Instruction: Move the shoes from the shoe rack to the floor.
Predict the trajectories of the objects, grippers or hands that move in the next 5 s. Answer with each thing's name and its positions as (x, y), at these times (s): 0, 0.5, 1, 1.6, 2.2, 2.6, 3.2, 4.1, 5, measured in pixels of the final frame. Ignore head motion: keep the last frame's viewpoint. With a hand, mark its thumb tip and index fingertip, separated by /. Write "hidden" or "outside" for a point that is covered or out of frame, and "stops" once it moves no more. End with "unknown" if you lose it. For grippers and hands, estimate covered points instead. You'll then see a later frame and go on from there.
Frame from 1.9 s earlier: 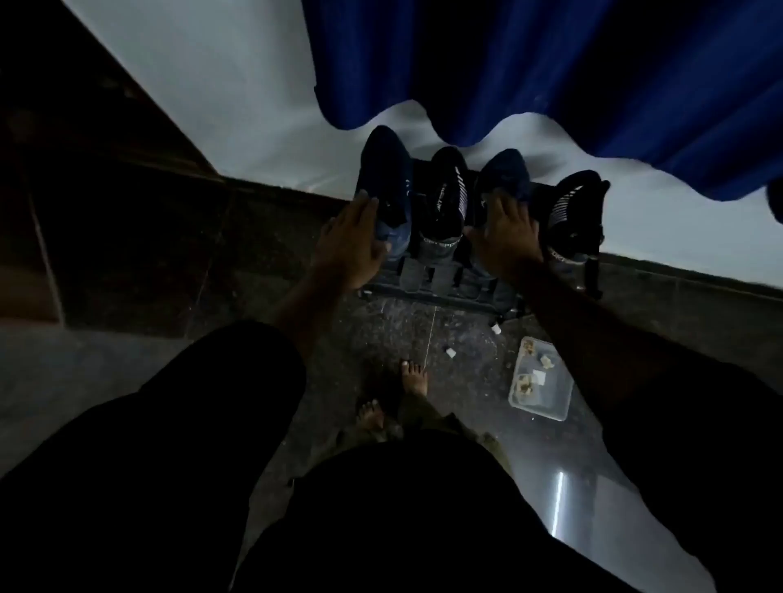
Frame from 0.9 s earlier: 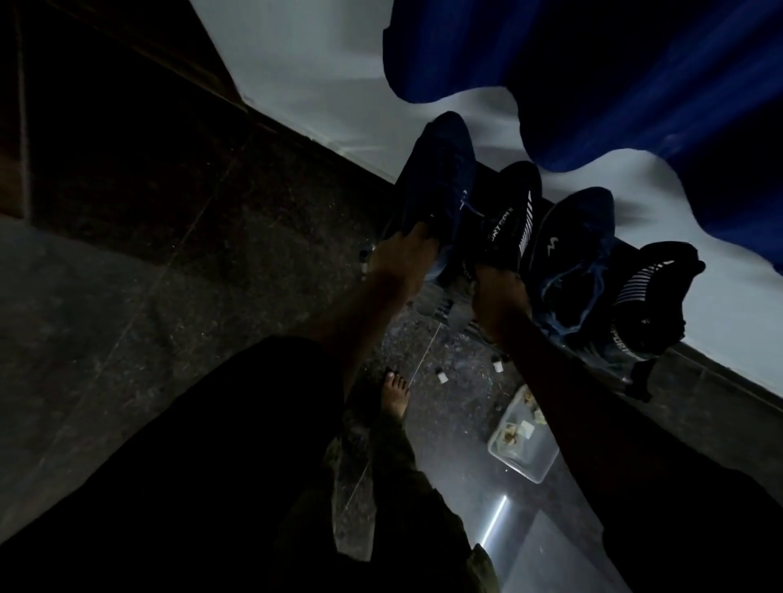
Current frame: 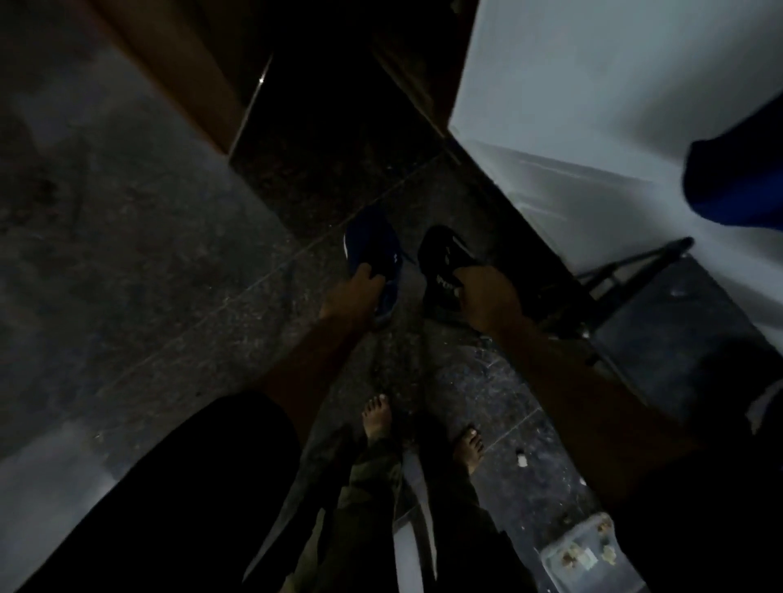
blue sneaker: (372, 257) (319, 274) (331, 269) (382, 275) stops
black sneaker with white stripes: (445, 271) (404, 299) (396, 277) stops
blue sneaker: outside outside outside outside outside outside outside outside (483, 289)
black sneaker with white stripes: outside outside outside outside outside outside (768, 467) outside (466, 287)
left hand: (374, 309)/(376, 282) (325, 306)/(327, 292) (338, 302)/(337, 289) (453, 295)/(452, 277) outside outside (749, 520)/(780, 500) outside unknown
right hand: (461, 286)/(460, 276) (397, 295)/(396, 285) (390, 292)/(392, 295) (475, 293)/(478, 298) outside outside outside outside (486, 315)/(480, 314)

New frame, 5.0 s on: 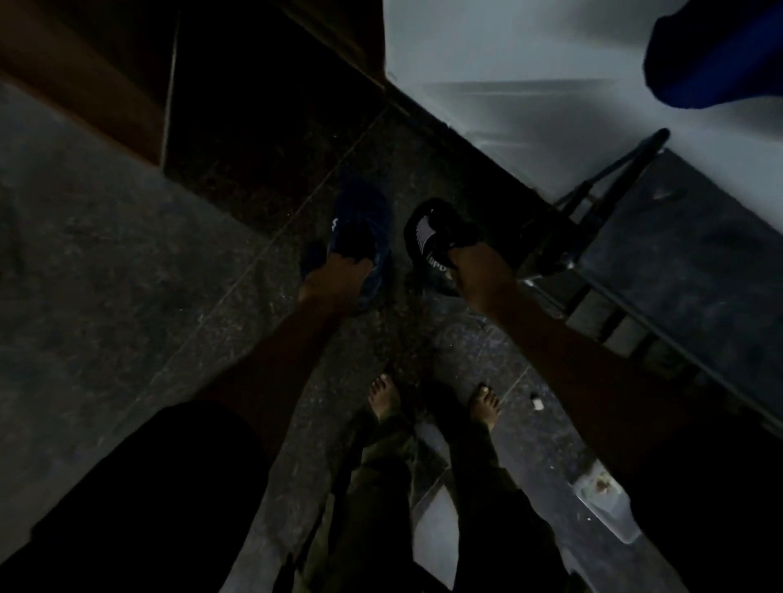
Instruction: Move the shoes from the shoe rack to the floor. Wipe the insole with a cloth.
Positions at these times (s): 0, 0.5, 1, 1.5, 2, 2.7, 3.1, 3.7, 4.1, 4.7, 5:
blue sneaker: (428, 241) (336, 241) (336, 235) (328, 238) stops
black sneaker with white stripes: (440, 245) (440, 256) (401, 235) stops
right hand: (459, 272)/(454, 272) (436, 270)/(438, 262) (414, 260)/(414, 259) (403, 262)/(400, 251) (493, 225)/(519, 210) outside outside outside outside outside (749, 585)/outside

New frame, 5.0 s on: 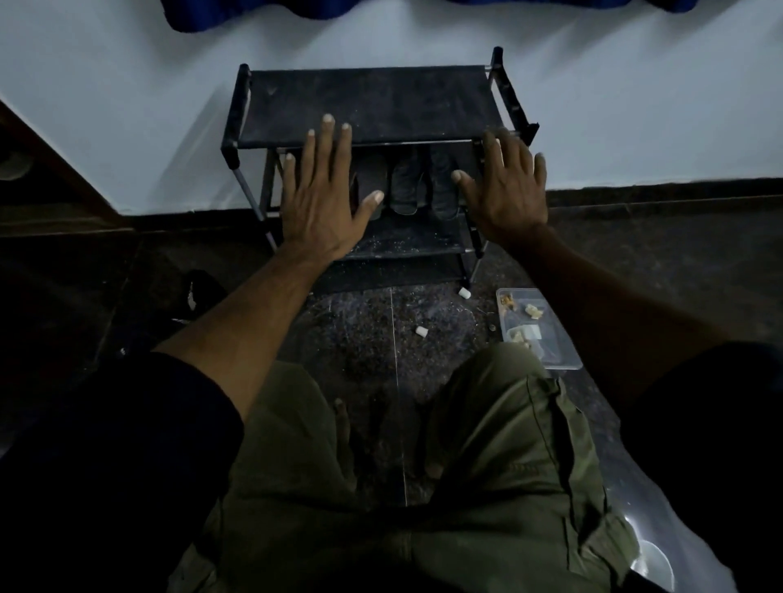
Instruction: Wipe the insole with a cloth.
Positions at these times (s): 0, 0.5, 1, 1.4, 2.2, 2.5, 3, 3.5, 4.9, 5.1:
black insole: (442, 183) (442, 183) (443, 184) (456, 203) (457, 241) (456, 259) (457, 269) (458, 273) (364, 279) (369, 275)
small beige cloth: (517, 336) (517, 336) (517, 336) (517, 336) (517, 336) (517, 336) (517, 337) (515, 335) (383, 224) (376, 228)
left hand: (378, 192)/(339, 129) (399, 231)/(377, 192) (400, 233)/(380, 201) (415, 237)/(393, 218) (433, 212)/(485, 224) (443, 233)/(487, 251) (452, 246)/(483, 267) (454, 250)/(484, 271) (313, 244)/(367, 247) (317, 242)/(367, 241)
right hand: (459, 169)/(491, 135) (447, 217)/(467, 209) (447, 215)/(444, 225) (465, 238)/(461, 235) (494, 288)/(490, 298) (529, 334)/(532, 341) (521, 341)/(518, 336) (521, 336)/(517, 329) (384, 223)/(381, 219) (378, 229)/(380, 220)

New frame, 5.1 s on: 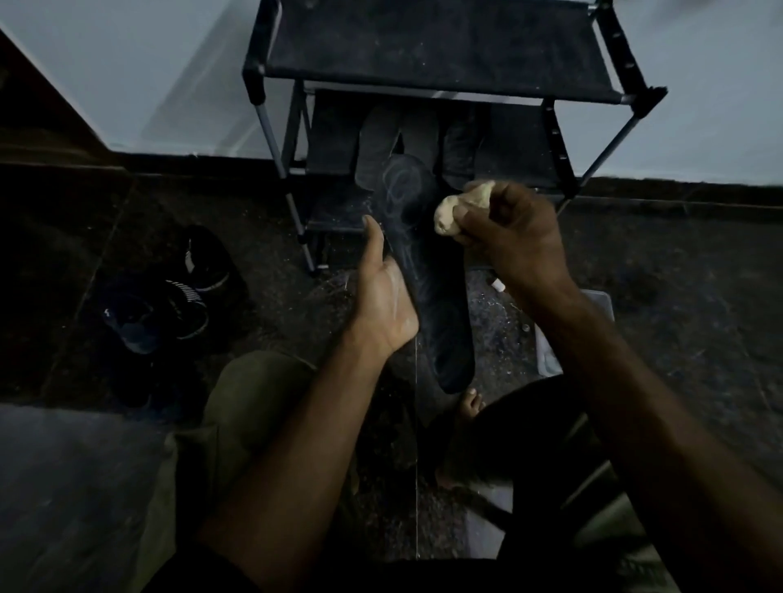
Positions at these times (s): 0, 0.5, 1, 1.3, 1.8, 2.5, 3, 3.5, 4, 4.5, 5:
black insole: (431, 269) (426, 270) (422, 285) (414, 282) (413, 280) (435, 280) (441, 286) (442, 290) (440, 293) (439, 299) (440, 302)
small beige cloth: (459, 209) (424, 256) (413, 252) (386, 283) (393, 284) (421, 212) (425, 202) (423, 204) (417, 200) (419, 202) (408, 203)
left hand: (373, 219)/(435, 223) (364, 206)/(431, 210) (355, 201)/(441, 203) (349, 202)/(418, 198) (353, 197)/(425, 197) (380, 193)/(438, 197) (384, 197)/(439, 197) (385, 199)/(439, 202) (391, 204)/(439, 203) stops
right hand: (462, 212)/(464, 198) (438, 253)/(422, 232) (426, 249)/(413, 230) (401, 272)/(384, 259) (411, 276)/(388, 264) (449, 204)/(433, 188) (450, 193)/(434, 185) (446, 201)/(429, 190) (441, 195)/(424, 191) (444, 201)/(431, 199) (426, 200)/(419, 197)

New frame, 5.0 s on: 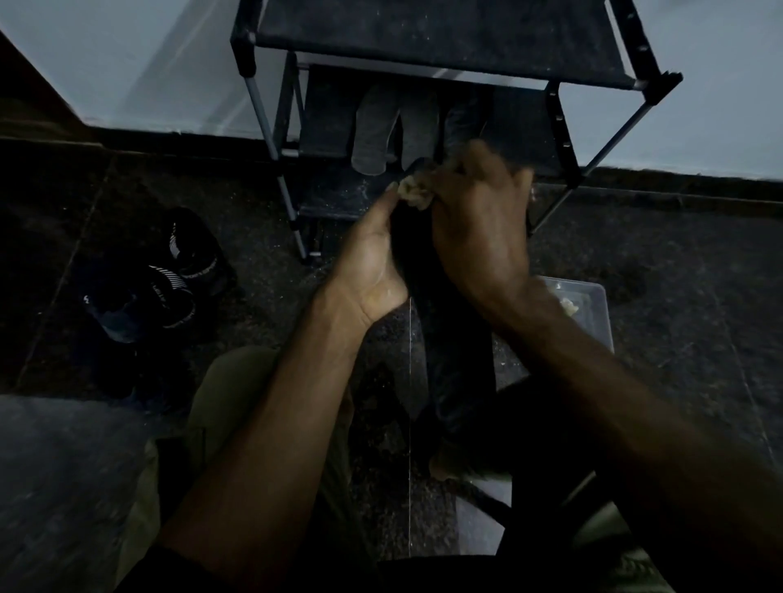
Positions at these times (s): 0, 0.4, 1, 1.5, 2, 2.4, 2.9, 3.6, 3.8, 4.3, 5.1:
black insole: (445, 297) (446, 301) (426, 307) (430, 313) (424, 308) (429, 303) (431, 305) (444, 300) (428, 305) (427, 303) (421, 274)
small beige cloth: (415, 191) (434, 174) (400, 219) (393, 239) (392, 268) (395, 246) (381, 226) (431, 175) (386, 230) (396, 265) (458, 224)
left hand: (401, 191)/(444, 193) (404, 193)/(449, 197) (397, 195)/(437, 208) (393, 193)/(434, 209) (381, 191)/(426, 199) (388, 189)/(429, 203) (383, 191)/(428, 199) (404, 190)/(444, 195) (389, 192)/(432, 205) (384, 186)/(426, 200) (359, 160)/(432, 173)
right hand: (435, 188)/(426, 184) (464, 166)/(449, 159) (411, 226)/(404, 210) (404, 249)/(393, 236) (408, 270)/(392, 259) (412, 243)/(398, 238) (393, 235)/(381, 226) (464, 171)/(448, 167) (401, 248)/(391, 231) (413, 267)/(396, 258) (455, 235)/(449, 233)

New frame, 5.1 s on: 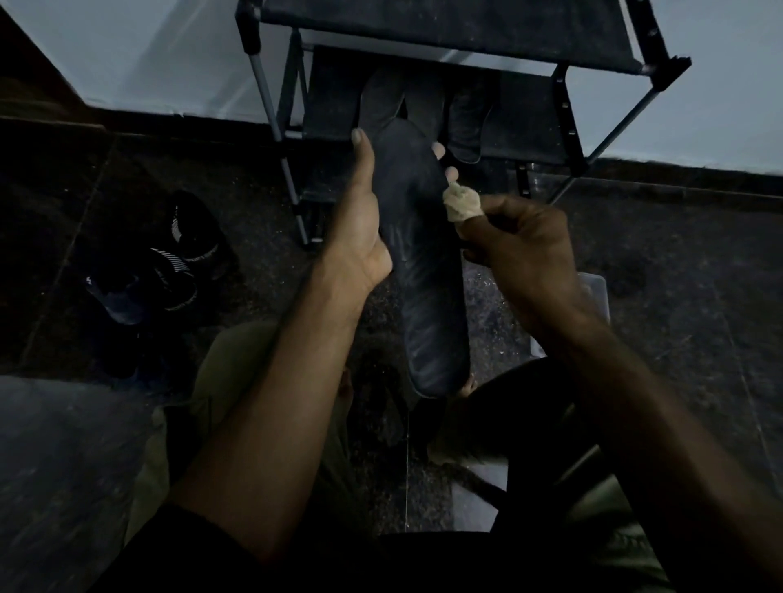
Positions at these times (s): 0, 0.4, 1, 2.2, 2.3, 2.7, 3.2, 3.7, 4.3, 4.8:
black insole: (423, 254) (424, 220) (412, 234) (419, 243) (430, 242) (419, 250) (420, 240) (429, 230) (427, 215) (430, 224)
small beige cloth: (461, 203) (473, 175) (410, 199) (400, 198) (414, 195) (395, 207) (395, 229) (406, 221) (423, 184) (401, 195)
left hand: (363, 137)/(436, 152) (364, 139)/(439, 147) (387, 155)/(444, 137) (392, 167)/(432, 163) (399, 168)/(441, 165) (394, 168)/(440, 171) (382, 164)/(426, 169) (382, 163)/(445, 157) (380, 160)/(453, 150) (385, 164)/(443, 166)
right hand: (458, 214)/(452, 212) (467, 190)/(463, 188) (437, 191)/(434, 192) (428, 205)/(418, 197) (443, 195)/(430, 187) (415, 214)/(400, 203) (414, 240)/(402, 229) (432, 222)/(425, 216) (453, 187)/(444, 193) (424, 196)/(415, 200)

